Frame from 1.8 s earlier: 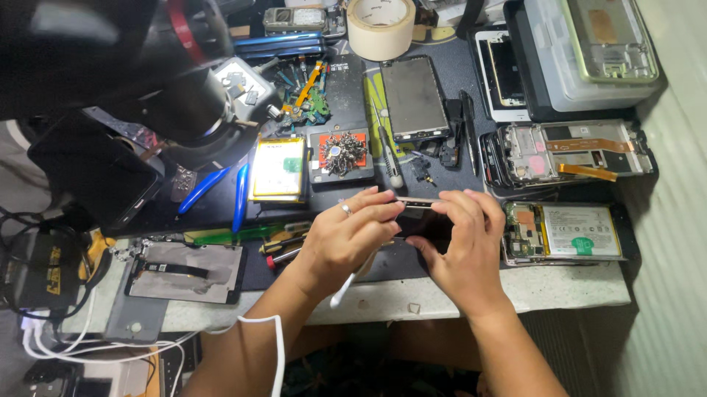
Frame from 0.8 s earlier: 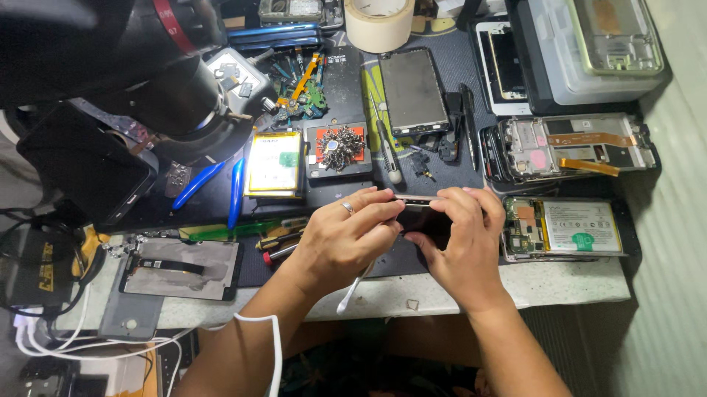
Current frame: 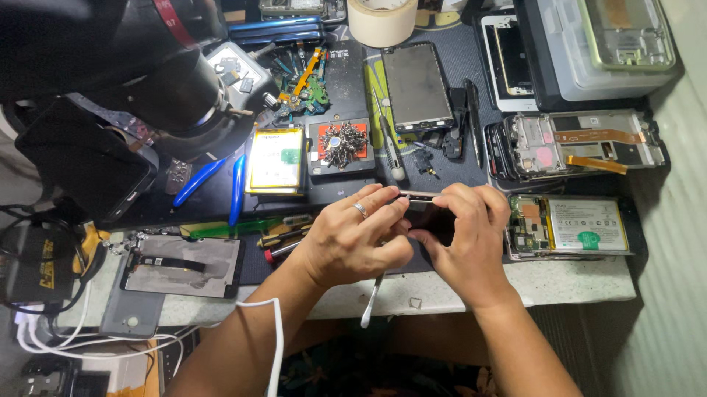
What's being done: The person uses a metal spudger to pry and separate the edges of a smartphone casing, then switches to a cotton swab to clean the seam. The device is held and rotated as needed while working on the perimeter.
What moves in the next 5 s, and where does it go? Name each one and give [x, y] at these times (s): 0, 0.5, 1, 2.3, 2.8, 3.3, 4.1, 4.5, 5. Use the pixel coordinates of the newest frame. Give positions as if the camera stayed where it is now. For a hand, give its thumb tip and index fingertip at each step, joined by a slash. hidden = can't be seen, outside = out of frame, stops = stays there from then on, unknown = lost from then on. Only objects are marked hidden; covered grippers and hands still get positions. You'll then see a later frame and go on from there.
thin metal spudger: [374, 292] [372, 276] [376, 277] [362, 260] [366, 288] [356, 279] [375, 300] [370, 271] [364, 268]
left hand: [403, 229]/[388, 240] [401, 227]/[392, 230] [406, 227]/[395, 230] [394, 227]/[394, 225] [405, 230]/[391, 238] [393, 235]/[394, 230] [407, 236]/[393, 245] [403, 233]/[396, 228] [390, 237]/[390, 226]

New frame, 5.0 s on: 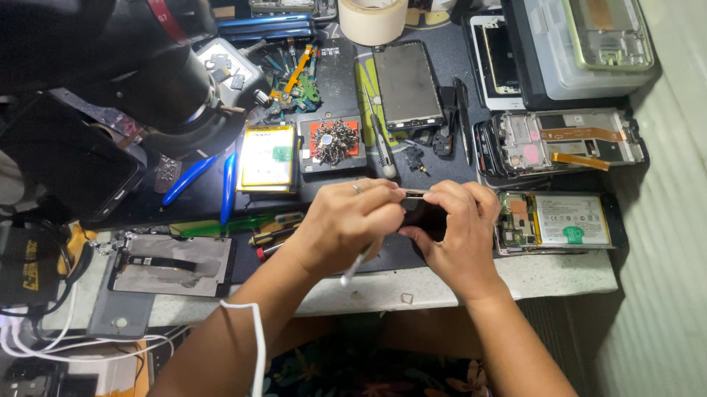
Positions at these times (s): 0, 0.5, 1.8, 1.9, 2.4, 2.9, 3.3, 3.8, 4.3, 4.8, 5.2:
smartphone with dark screen and metallic edge: [415, 208] [412, 212] [418, 217] [418, 220] [413, 225] [405, 230] [408, 234] [394, 231] stops
thin metal spudger: [358, 260] [378, 192] [384, 206] [375, 217] [358, 246] [357, 251] [365, 248] [309, 301] [327, 328] [352, 340] [360, 340]
left hand: [383, 230]/[384, 219] [399, 195]/[384, 190] [401, 213]/[392, 206] [399, 221]/[392, 214] [398, 239]/[390, 230] [400, 240]/[388, 235] [401, 240]/[393, 239] [375, 260]/[367, 252] [376, 275]/[366, 258] [380, 268]/[367, 271] [382, 265]/[368, 271]
right hand: [400, 229]/[431, 196] [401, 230]/[430, 201] [417, 228]/[432, 221] [417, 232]/[431, 222] [424, 229]/[426, 204] [412, 226]/[409, 217] [411, 227]/[408, 219] [408, 227]/[407, 219] stops

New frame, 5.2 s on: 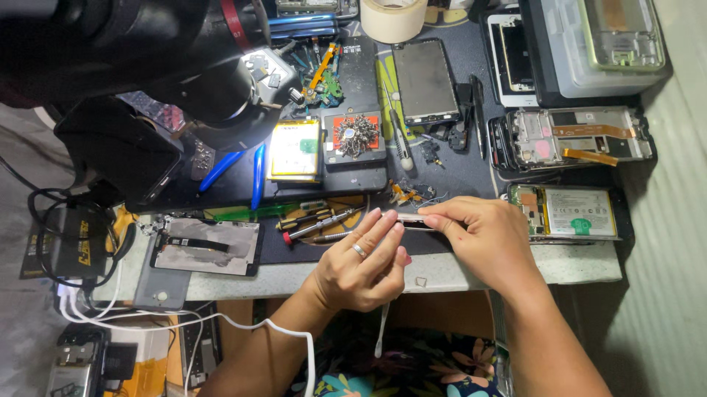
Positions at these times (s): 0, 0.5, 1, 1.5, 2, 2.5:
smartphone with dark screen and metallic edge: [412, 222] [412, 223] [412, 223] [412, 223] [410, 220] [395, 220]
thin metal spudger: [384, 318] [382, 308] [371, 251] [383, 213] [370, 243] [324, 309]
left hand: [405, 251]/[392, 256] [407, 249]/[397, 243] [400, 236]/[389, 240] [402, 218]/[397, 221] [401, 230]/[397, 225] [374, 247]/[366, 238]
right hand: [426, 217]/[427, 209] [427, 219]/[428, 211] [426, 219]/[427, 211] [419, 223]/[419, 211] [412, 216]/[408, 211] [410, 216]/[406, 210]

